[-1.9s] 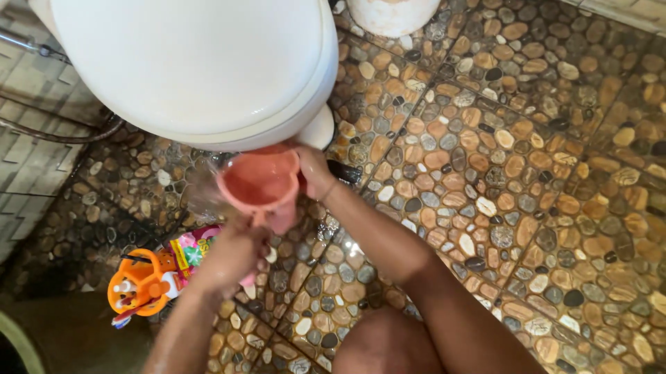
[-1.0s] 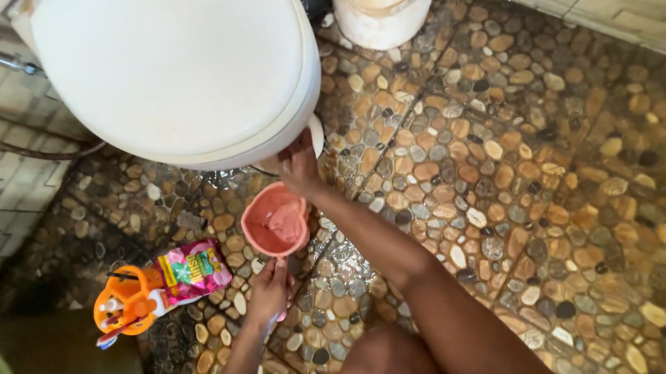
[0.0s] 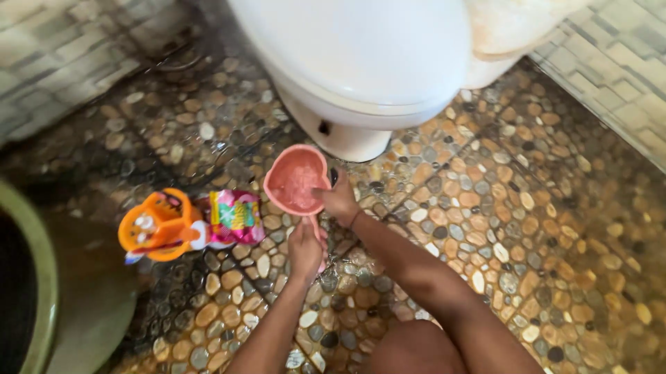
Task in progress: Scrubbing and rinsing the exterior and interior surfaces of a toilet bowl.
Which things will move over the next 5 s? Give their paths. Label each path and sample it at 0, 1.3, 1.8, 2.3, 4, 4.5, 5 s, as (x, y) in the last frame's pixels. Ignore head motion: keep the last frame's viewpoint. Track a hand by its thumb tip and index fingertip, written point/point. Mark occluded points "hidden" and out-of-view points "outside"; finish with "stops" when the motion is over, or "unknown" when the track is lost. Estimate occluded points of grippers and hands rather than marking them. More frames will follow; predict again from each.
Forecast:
pink heart-shaped water dipper: (298, 182) outside outside outside outside (356, 10) (373, 44)
black scrub brush: (333, 177) hidden outside stops
left hand: (306, 218)/(320, 229) (99, 35)/outside outside outside outside/(355, 13) unknown
right hand: (320, 178)/(332, 167) (196, 12)/(183, 21) outside outside outside outside outside

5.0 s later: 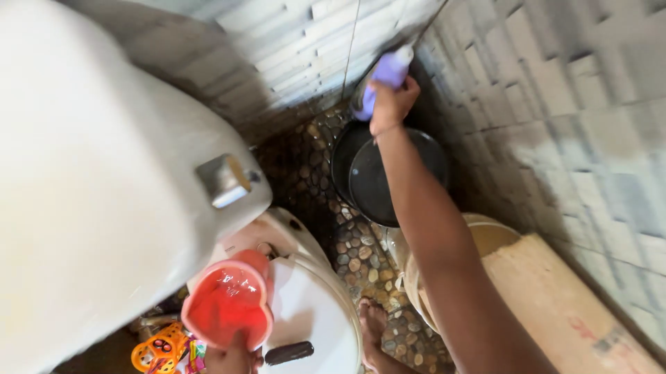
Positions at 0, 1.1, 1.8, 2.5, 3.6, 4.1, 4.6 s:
pink heart-shaped water dipper: (228, 304) (71, 156) (52, 220) stops
black scrub brush: (289, 353) (289, 353) (289, 353) (10, 343) outside outside outside
purple toilet cleaner bottle: (383, 83) (285, 310) (259, 322) (287, 316) (246, 342) (210, 283) (245, 260)
white toilet lid: (307, 322) (307, 322) (307, 322) (307, 322) (123, 180) (95, 174) (92, 158)
white toilet seat ring: hidden hidden hidden hidden (128, 193) (64, 198) (51, 181)
left hand: (236, 330)/(240, 319) (87, 182)/(76, 173) (142, 231)/(121, 194) (110, 264)/(126, 252) outside outside outside
right hand: (372, 83)/(401, 74) (257, 303)/(286, 305) (224, 316)/(273, 324) (267, 334)/(288, 333) outside/(258, 352) (193, 270)/(200, 267) (230, 238)/(262, 231)

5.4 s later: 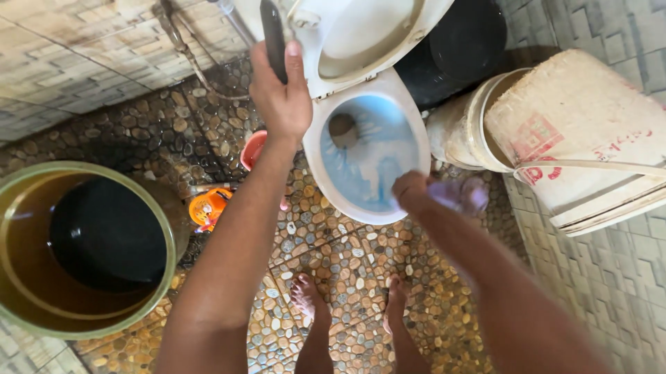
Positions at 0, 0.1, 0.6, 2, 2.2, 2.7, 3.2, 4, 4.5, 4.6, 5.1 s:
black scrub brush: (274, 39) (280, 41) (285, 42) (251, 57) (305, 192) (287, 123) (288, 89) (314, 176) (315, 172) (316, 173) (330, 224)
purple toilet cleaner bottle: (456, 194) (384, 212) (369, 191) (385, 172) (415, 242) (422, 192) (377, 242) (427, 248) (360, 153) (359, 151) (420, 215)
white toilet lid: (362, 33) (366, 36) (355, 37) (336, 66) (336, 63) (336, 63) (341, 60) (370, 151) (373, 133) stops
white toilet seat ring: (366, 37) (373, 39) (373, 43) (356, 69) (383, 156) (375, 156) (375, 156) hidden hidden hidden hidden
left hand: (291, 46)/(282, 44) (297, 49)/(285, 45) (293, 46)/(283, 53) (258, 61)/(275, 63) (295, 179)/(308, 172) (294, 119)/(283, 121) (281, 80)/(290, 71) (304, 173)/(315, 168) (308, 170)/(315, 168) (310, 172)/(320, 170) (335, 223)/(336, 228)
right hand: (407, 197)/(409, 190) (388, 212)/(386, 201) (390, 178)/(381, 174) (379, 177)/(397, 155) (413, 235)/(430, 219) (410, 187)/(430, 174) (365, 237)/(374, 221) (424, 240)/(440, 234) (352, 156)/(366, 137) (349, 158)/(366, 135) (411, 229)/(426, 215)

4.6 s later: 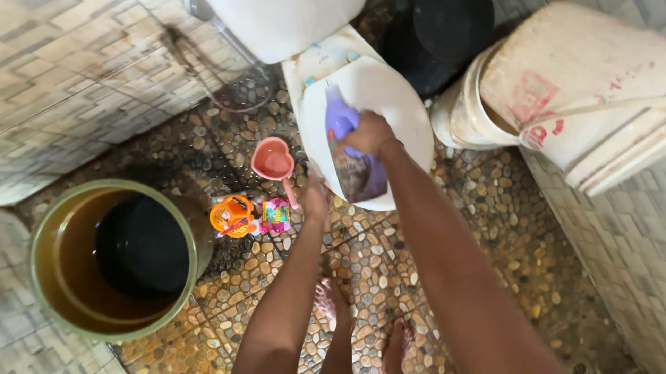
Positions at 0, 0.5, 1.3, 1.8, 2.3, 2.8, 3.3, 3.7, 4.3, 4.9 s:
pink heart-shaped water dipper: (273, 159) (273, 159) (273, 159) (273, 159) (257, 166) (286, 201) (289, 213) (235, 197) (275, 126) (254, 139)
black scrub brush: (313, 171) (330, 217) (243, 226) (244, 218) (312, 212) (313, 209) (299, 196) (282, 180) hidden hidden
purple toilet cleaner bottle: (354, 149) (421, 204) (248, 137) (214, 142) (210, 147) stops
left hand: (310, 173)/(320, 171) (339, 220)/(341, 226) (248, 230)/(253, 229) (251, 227)/(256, 226) (279, 186)/(282, 201) (298, 242)/(296, 232) (292, 253)/(289, 238) (259, 229)/(263, 225) (272, 200)/(273, 184) (280, 193)/(282, 198)
right hand: (341, 153)/(357, 131) (410, 215)/(424, 200) (239, 158)/(253, 145) (207, 163)/(216, 149) (313, 201)/(316, 200) (320, 195)/(315, 194) (313, 194)/(301, 189) (273, 188)/(284, 165) (339, 133)/(345, 133) (346, 98)/(344, 90)

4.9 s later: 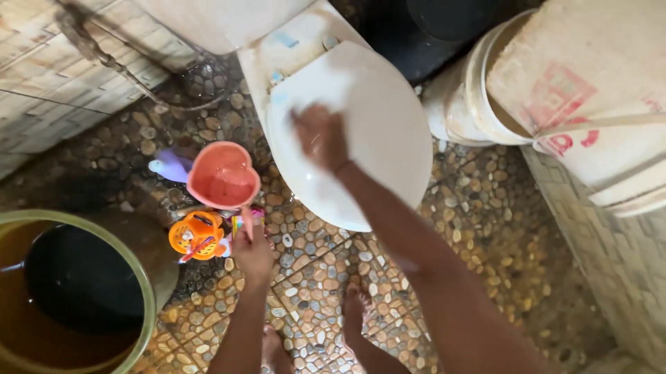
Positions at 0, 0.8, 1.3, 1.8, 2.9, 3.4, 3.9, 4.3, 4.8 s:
pink heart-shaped water dipper: (224, 177) (259, 172) (258, 158) (267, 157) stops
black scrub brush: hidden (287, 145) (285, 120) (282, 90) (282, 38) (321, 37) (299, 49) outside outside
small grey scouring block: hidden hidden (222, 201) hidden (314, 106) (315, 109) (309, 102) (304, 110) (304, 120)
left hand: (260, 225)/(263, 229) (285, 208)/(283, 198) (298, 209)/(293, 201) (261, 182)/(258, 175) (320, 107)/(307, 101) (323, 110)/(311, 105) (314, 101)/(297, 96) (313, 108)/(299, 107) (317, 117)/(297, 111)
right hand: (326, 115)/(324, 104) (302, 108)/(311, 112) (310, 88)/(312, 88) (315, 87)/(303, 67) (302, 49)/(289, 46) (327, 49)/(307, 52) (333, 7)/(323, 9) (348, 17)/(335, 5) (345, 11)/outside

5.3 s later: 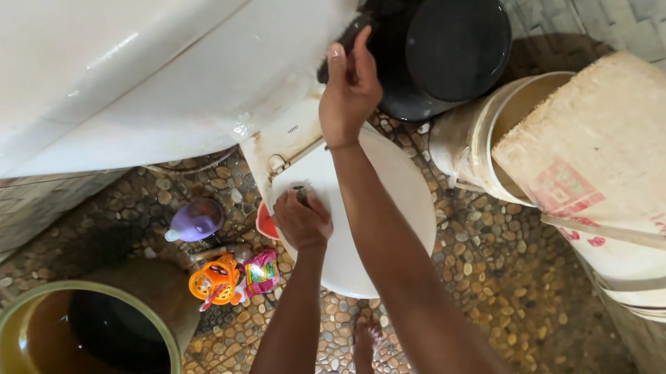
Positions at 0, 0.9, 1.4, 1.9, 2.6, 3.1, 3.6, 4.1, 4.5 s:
black scrub brush: (341, 50) (245, 170) (262, 178) (305, 121) (253, 193) (216, 220) (216, 220) (222, 213) (211, 213)
small grey scouring block: (302, 193) (308, 192) (311, 191) (307, 186) (309, 189) (306, 185) (293, 181) (294, 205) (308, 204)
left hand: (312, 196)/(294, 192) (316, 199)/(295, 187) (320, 193)/(304, 186) (316, 190)/(297, 182) (315, 189)/(303, 189) (314, 187)/(299, 179) (294, 184)/(292, 175) (244, 214)/(228, 200) (225, 199)/(201, 187)
right hand: (337, 57)/(354, 39) (252, 160)/(249, 162) (270, 172)/(263, 172) (302, 148)/(292, 135) (253, 188)/(270, 181) (328, 156)/(322, 126) (310, 189)/(305, 171) (296, 192)/(303, 168) (312, 189)/(318, 166)

